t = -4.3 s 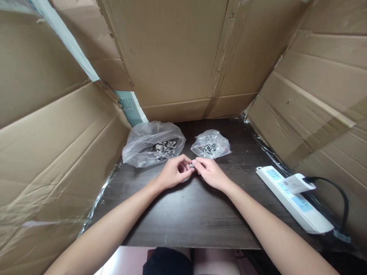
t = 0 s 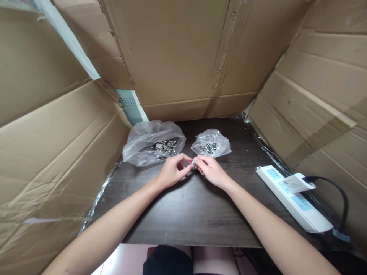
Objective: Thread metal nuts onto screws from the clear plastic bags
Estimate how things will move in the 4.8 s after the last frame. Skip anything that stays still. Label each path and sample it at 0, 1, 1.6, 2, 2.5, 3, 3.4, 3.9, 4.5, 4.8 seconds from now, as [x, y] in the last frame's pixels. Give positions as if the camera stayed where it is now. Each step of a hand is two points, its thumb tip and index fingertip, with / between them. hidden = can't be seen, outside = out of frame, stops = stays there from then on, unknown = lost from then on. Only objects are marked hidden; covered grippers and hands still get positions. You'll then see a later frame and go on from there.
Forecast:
right hand: [193, 158]/[196, 168] [194, 164]/[197, 168] [193, 162]/[197, 170] [192, 161]/[197, 170] [192, 160]/[198, 170] [192, 163]/[194, 168] [191, 162]/[193, 169] [192, 166]/[195, 167] [192, 163]/[196, 170] [192, 163]/[196, 170]

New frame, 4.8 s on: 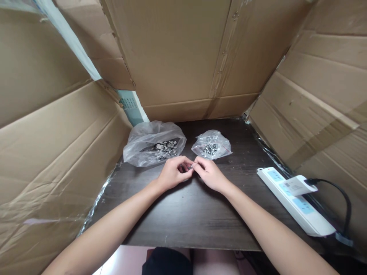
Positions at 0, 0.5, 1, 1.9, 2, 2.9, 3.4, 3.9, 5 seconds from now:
left hand: [192, 170]/[194, 167] [193, 169]/[194, 165] [194, 170]/[194, 168] [168, 147]/[162, 150] [167, 146]/[162, 150] [184, 158]/[185, 157] [191, 165]/[192, 163] [191, 168]/[193, 166] [188, 163]/[189, 158]
right hand: [193, 164]/[197, 171] [193, 163]/[196, 170] [193, 164]/[198, 172] [214, 151]/[208, 149] [215, 150]/[209, 147] [209, 144]/[206, 140] [208, 145]/[206, 143] [207, 146]/[205, 144] [185, 161]/[186, 159]

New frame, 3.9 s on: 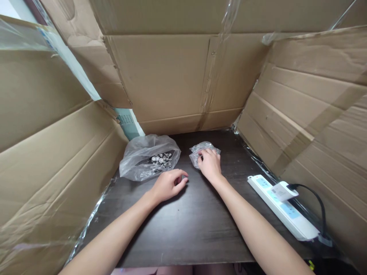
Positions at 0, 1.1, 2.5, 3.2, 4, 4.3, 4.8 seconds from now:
small silver nut: hidden [177, 175] [181, 175] [182, 170] [184, 171] stops
small silver screw: hidden hidden [204, 158] [184, 170] hidden hidden hidden
left hand: [186, 180]/[188, 178] [183, 175]/[183, 170] [181, 175]/[180, 181] [182, 173]/[186, 172] [184, 174]/[186, 177] stops
right hand: [201, 157]/[198, 156] [180, 173]/[180, 172] [203, 159]/[203, 156] [187, 168]/[181, 168] [204, 156]/[202, 154] [202, 157]/[198, 156] [201, 161]/[197, 160]

